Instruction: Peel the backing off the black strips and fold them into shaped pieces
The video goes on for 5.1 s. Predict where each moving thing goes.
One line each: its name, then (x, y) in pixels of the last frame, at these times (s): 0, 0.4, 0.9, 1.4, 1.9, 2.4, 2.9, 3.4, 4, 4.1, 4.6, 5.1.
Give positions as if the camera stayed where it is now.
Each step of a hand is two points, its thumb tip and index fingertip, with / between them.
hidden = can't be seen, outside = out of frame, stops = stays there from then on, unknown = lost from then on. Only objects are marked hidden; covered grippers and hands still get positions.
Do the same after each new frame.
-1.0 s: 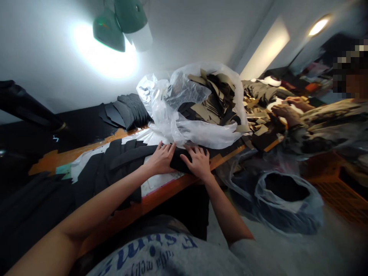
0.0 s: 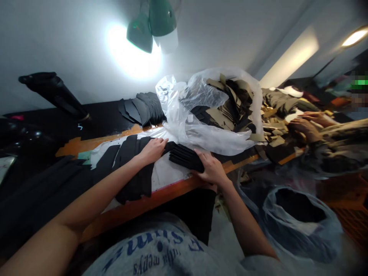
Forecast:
stack of black strips: (186, 158) (191, 157) (194, 156) (193, 153) (199, 154) (190, 154) (185, 156) (158, 123) (117, 113) (124, 112) (138, 113) (130, 113)
thin bunch of black strips: (168, 146) (169, 143) (147, 139) (146, 163) (142, 162) stops
left hand: (164, 149)/(168, 140) (165, 149)/(166, 141) (148, 137)/(147, 131) (144, 159)/(142, 151) (185, 169)/(189, 168) (178, 158)/(178, 157) (177, 166)/(185, 142) (147, 140)/(140, 118) (109, 114)/(93, 117) (114, 114)/(96, 114) (136, 106)/(124, 101) (105, 162)/(98, 161)
right hand: (193, 171)/(196, 149) (196, 168)/(198, 149) (197, 170)/(200, 148) (194, 160)/(200, 138) unknown

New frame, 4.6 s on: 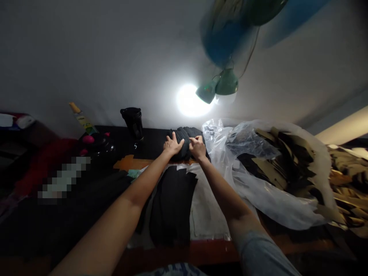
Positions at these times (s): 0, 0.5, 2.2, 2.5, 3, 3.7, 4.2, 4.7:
bundle of curved black strips: (170, 205) (168, 205) (182, 203) (187, 207) (198, 214) (199, 202) (198, 204) (192, 203)
thin bunch of black strips: (185, 205) (185, 205) (204, 212) hidden hidden hidden hidden hidden
left hand: (184, 139)/(173, 133) (147, 187)/(142, 184) (182, 180)/(173, 173) (190, 204)/(183, 170) (183, 219)/(191, 190) (182, 208)/(186, 181) (184, 209)/(184, 179) (181, 213)/(179, 177)
right hand: (190, 142)/(189, 138) (189, 196)/(192, 185) (203, 192)/(202, 188) (194, 194)/(198, 182) (206, 225)/(203, 197) (208, 215)/(209, 185) (212, 193)/(210, 180) (203, 198)/(202, 183)

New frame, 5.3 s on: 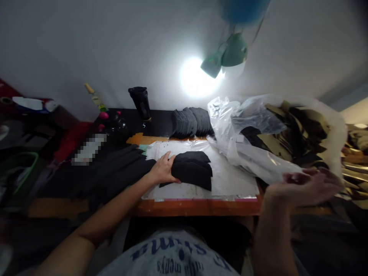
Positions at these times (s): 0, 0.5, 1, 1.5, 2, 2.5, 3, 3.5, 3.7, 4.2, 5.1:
bundle of curved black strips: (191, 169) (189, 171) (187, 175) (186, 174) (180, 151) (162, 125) (165, 124) stops
large pile of black strips: (115, 170) (115, 170) (115, 170) (115, 170) (115, 170) (119, 173) (120, 173) (117, 173) (118, 175) (119, 175) (177, 169)
left hand: (179, 183)/(175, 156) (181, 181)/(175, 159) (178, 185)/(176, 159) (177, 186)/(176, 162) (173, 160)/(166, 136) (108, 156)/(104, 151) (118, 167)/(109, 155) unknown
right hand: (290, 169)/(291, 161) (193, 157)/(193, 159) (194, 189)/(198, 161) (193, 188)/(193, 161) (182, 159)/(186, 138) (162, 121)/(166, 113) (146, 174)/(146, 164) (138, 187)/(141, 172) (141, 183)/(143, 174) (156, 180)/(155, 174) (190, 175)/(191, 157)

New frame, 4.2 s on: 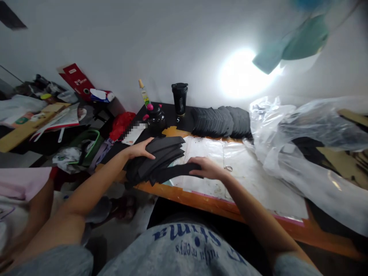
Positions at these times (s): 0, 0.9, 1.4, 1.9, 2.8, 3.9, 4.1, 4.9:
large pile of black strips: (158, 159) (210, 166) (209, 166) (213, 169) (220, 172) (220, 174) (220, 173) (216, 170)
left hand: (156, 158)/(157, 140) (203, 166)/(215, 151) (200, 179)/(203, 151) (195, 176)/(195, 150) (196, 175)/(202, 160) (203, 180)/(208, 158) (203, 180)/(210, 159) (204, 180)/(206, 151)
right hand: (189, 171)/(188, 166) (222, 176)/(226, 158) (215, 174)/(224, 156) (236, 167)/(234, 162) (237, 161)/(231, 156) (233, 166)/(229, 163) (234, 165)/(231, 161) (225, 187)/(230, 156)

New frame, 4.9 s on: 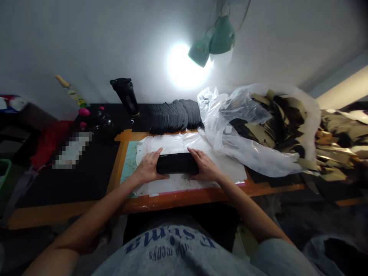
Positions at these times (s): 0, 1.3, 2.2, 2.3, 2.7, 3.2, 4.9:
large pile of black strips: (177, 164) (178, 159) (175, 161) (176, 163) (174, 158) (179, 168) (145, 123)
left hand: (169, 177)/(164, 147) (168, 172)/(166, 142) (170, 172)/(168, 155) (171, 175)/(169, 158) (168, 172)/(167, 153) (168, 178)/(170, 154) (147, 120)/(142, 116)
right hand: (189, 177)/(186, 147) (188, 174)/(192, 145) (183, 182)/(183, 151) (184, 178)/(184, 150) (178, 176)/(183, 151) (185, 181)/(190, 150) (148, 123)/(154, 116)

